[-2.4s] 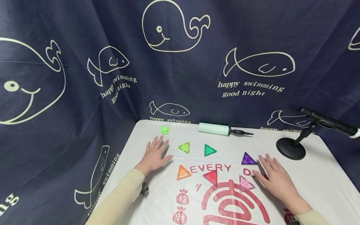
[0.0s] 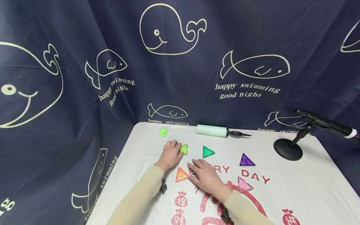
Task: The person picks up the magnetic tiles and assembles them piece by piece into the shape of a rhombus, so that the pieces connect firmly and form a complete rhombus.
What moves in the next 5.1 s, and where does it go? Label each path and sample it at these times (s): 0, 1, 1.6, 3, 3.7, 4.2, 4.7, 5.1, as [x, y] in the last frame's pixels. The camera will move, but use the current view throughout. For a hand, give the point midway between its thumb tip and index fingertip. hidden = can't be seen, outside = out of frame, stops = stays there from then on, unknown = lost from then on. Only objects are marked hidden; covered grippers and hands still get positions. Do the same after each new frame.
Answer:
orange triangular tile: [181, 176] [180, 176] [179, 175] [182, 161] [183, 156] stops
left hand: [185, 148] [187, 150] [185, 150] [180, 153] [180, 157] stops
right hand: [191, 171] [184, 178] [184, 178] [187, 164] [188, 159] stops

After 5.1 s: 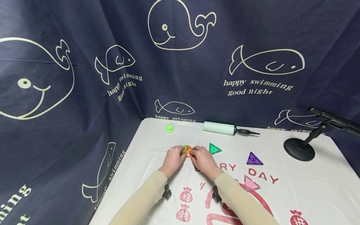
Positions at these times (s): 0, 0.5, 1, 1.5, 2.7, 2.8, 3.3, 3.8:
right hand: [193, 155] [195, 155] [212, 149] [220, 149] [218, 150] [218, 150] [221, 150] [221, 152]

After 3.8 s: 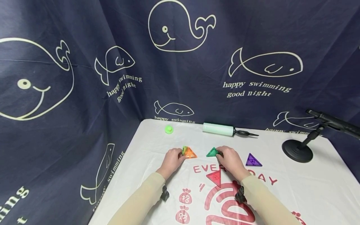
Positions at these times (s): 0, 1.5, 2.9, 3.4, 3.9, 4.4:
emerald green triangular tile: [213, 153] [199, 151] [193, 149] stops
right hand: [220, 153] [205, 156] [198, 154] stops

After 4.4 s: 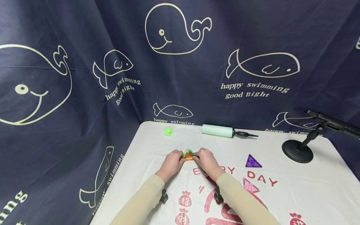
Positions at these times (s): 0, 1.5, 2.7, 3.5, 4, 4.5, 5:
left hand: [188, 159] [204, 169] [216, 181] [216, 181] [216, 182] [216, 180] [212, 179]
right hand: [197, 157] [223, 156] [257, 164] stops

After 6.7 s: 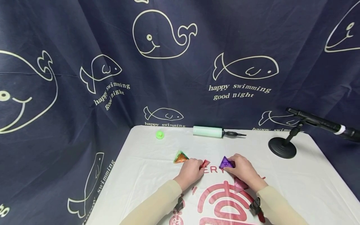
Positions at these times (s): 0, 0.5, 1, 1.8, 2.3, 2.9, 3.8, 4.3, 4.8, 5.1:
purple triangular tile: [226, 164] [220, 164] [215, 164] stops
right hand: [230, 166] [225, 166] [220, 167] [217, 168] [217, 167] [217, 167] [231, 165] [239, 174] [241, 185] [241, 186]

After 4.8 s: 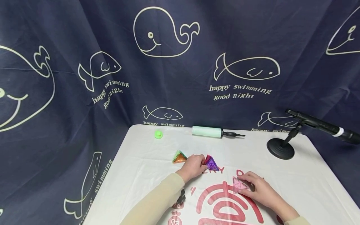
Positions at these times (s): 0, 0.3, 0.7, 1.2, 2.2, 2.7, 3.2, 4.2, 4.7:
pink triangular tile: [239, 184] [239, 184] [239, 184] [240, 183] [237, 176] [234, 173] [228, 169] [219, 164] [217, 163]
right hand: [241, 186] [240, 187] [241, 186] [243, 185] [245, 179] [240, 178] [235, 177] [225, 172] [223, 170]

